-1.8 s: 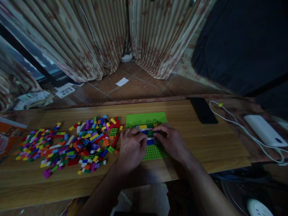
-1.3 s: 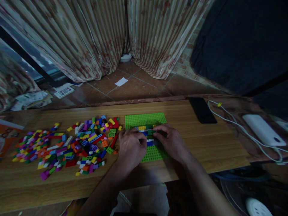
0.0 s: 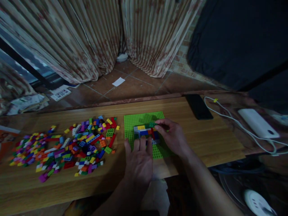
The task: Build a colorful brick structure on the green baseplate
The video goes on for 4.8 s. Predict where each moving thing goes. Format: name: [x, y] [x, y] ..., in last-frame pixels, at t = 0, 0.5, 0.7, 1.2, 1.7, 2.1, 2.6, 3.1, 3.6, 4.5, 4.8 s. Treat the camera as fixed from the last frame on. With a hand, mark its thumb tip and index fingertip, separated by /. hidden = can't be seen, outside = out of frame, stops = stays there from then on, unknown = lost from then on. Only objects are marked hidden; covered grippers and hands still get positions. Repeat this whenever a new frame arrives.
left hand: [147, 150]/[150, 139] [148, 150]/[151, 141] [141, 146]/[144, 139] [144, 142]/[145, 139] [143, 136]/[145, 139] [145, 136]/[145, 139] [144, 135]/[142, 135] [145, 136]/[141, 134] [129, 127]/[132, 129] [180, 185]/[180, 177] [160, 183]/[164, 176]
right hand: [156, 126]/[154, 124] [151, 132]/[150, 131] [152, 134]/[149, 133] [153, 137]/[150, 135] [152, 135]/[151, 133] [154, 130]/[162, 120] [152, 132]/[160, 119] [149, 132]/[156, 119] [163, 127]/[164, 118] [124, 138]/[122, 129] [91, 156]/[85, 152]

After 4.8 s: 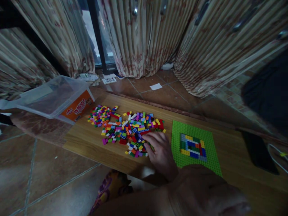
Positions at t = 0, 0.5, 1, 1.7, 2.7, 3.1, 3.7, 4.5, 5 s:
left hand: [252, 209]/[238, 203] [239, 197]/[233, 198] [187, 138]/[188, 134] [192, 138]/[189, 135] [184, 146]/[186, 145] [184, 147]/[185, 145] [191, 161]/[192, 148] [192, 158]/[196, 149] [190, 151]/[193, 141]
right hand: [146, 143]/[141, 137] [141, 139]/[137, 136] [177, 136]/[177, 130] [190, 146]/[189, 138] [190, 147]/[190, 143] [193, 146]/[193, 142] [209, 143]/[203, 140] [209, 143]/[202, 141] [220, 140]/[212, 137]

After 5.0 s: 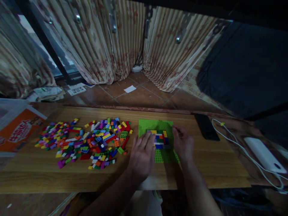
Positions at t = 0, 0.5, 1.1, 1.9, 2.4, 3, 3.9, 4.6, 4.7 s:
left hand: [152, 146]/[154, 135] [131, 127]/[131, 120] [129, 132]/[131, 126] [119, 128]/[124, 123] [150, 151]/[155, 145] [127, 140]/[134, 142] [105, 134]/[109, 128] [137, 135]/[138, 131] [136, 134]/[138, 131]
right hand: [175, 128]/[171, 127] [142, 125]/[146, 116] [142, 125]/[149, 115] [144, 137]/[147, 125] [145, 137]/[146, 125] [100, 128]/[94, 125] [114, 127]/[113, 127] [137, 132]/[135, 133] [136, 132]/[135, 134]

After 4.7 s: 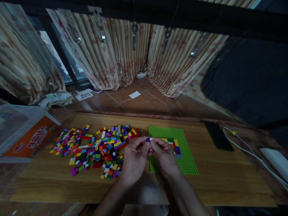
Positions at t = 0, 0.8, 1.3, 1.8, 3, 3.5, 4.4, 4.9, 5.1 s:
white brick: [151, 139] [148, 139] [149, 139] [145, 143] [129, 146] [129, 146] [134, 143] [135, 144] [135, 146]
left hand: [151, 143]/[152, 140] [143, 138]/[142, 139] [149, 143]/[147, 145] [140, 144]/[141, 144] [120, 142]/[125, 139] [124, 138]/[127, 137] [121, 135]/[125, 135] [98, 143]/[99, 142] [98, 143]/[101, 142]
right hand: [151, 141]/[149, 142] [146, 140]/[146, 141] [148, 140]/[147, 140] [143, 146]/[144, 144] [133, 150]/[127, 147] [133, 148]/[128, 145] [138, 141]/[136, 143] [139, 142]/[137, 143] [138, 144]/[136, 146]

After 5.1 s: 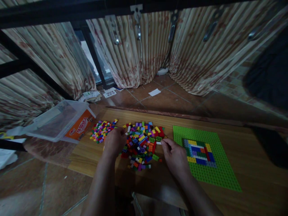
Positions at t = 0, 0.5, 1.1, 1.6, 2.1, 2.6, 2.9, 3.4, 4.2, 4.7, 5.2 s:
long light blue brick: hidden hidden [145, 132] [144, 145] stops
small purple brick: hidden hidden hidden hidden hidden [150, 133] [157, 140] [159, 138] [166, 141] [162, 138] [161, 139]
small yellow and green brick piece: hidden hidden hidden hidden hidden hidden hidden hidden [169, 148] [167, 143] [166, 140]
left hand: [125, 135]/[127, 135] [130, 135]/[133, 131] [142, 136]/[140, 135] [132, 135]/[138, 130] [135, 126]/[138, 124] [152, 137]/[154, 133] [161, 144]/[163, 139] [166, 141]/[163, 140] [172, 143]/[168, 141] [167, 138]/[165, 137] [166, 140]/[163, 138]
right hand: [163, 142]/[160, 144] [161, 142]/[158, 144] [163, 141]/[160, 140] [162, 143]/[159, 141] [165, 142]/[161, 141] [161, 143]/[159, 138] [161, 141]/[160, 137] [163, 139]/[161, 138] [173, 135]/[167, 141] [171, 135]/[167, 141] [170, 136]/[169, 144]

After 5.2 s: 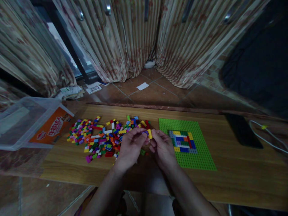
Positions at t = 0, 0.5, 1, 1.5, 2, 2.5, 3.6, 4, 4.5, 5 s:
white brick: hidden hidden hidden hidden [145, 141] hidden hidden hidden hidden [139, 145]
small purple brick: [145, 133] [139, 137] [133, 135] [116, 134] [119, 132] [140, 139] [141, 138] [134, 140] hidden hidden
left hand: [149, 134]/[148, 132] [150, 133]/[149, 137] [141, 131]/[142, 137] [122, 132]/[123, 134] [124, 134]/[128, 129] [142, 139]/[144, 128] [132, 133]/[133, 134] [123, 138]/[129, 134] [112, 130]/[118, 129] [69, 122]/[72, 121]
right hand: [153, 130]/[153, 138] [149, 133]/[150, 139] [149, 132]/[149, 136] [139, 137]/[138, 133] [148, 135]/[146, 133] [140, 143]/[138, 136] [140, 141]/[139, 137] [136, 144]/[135, 138] [139, 143]/[139, 139] [129, 159]/[124, 157]

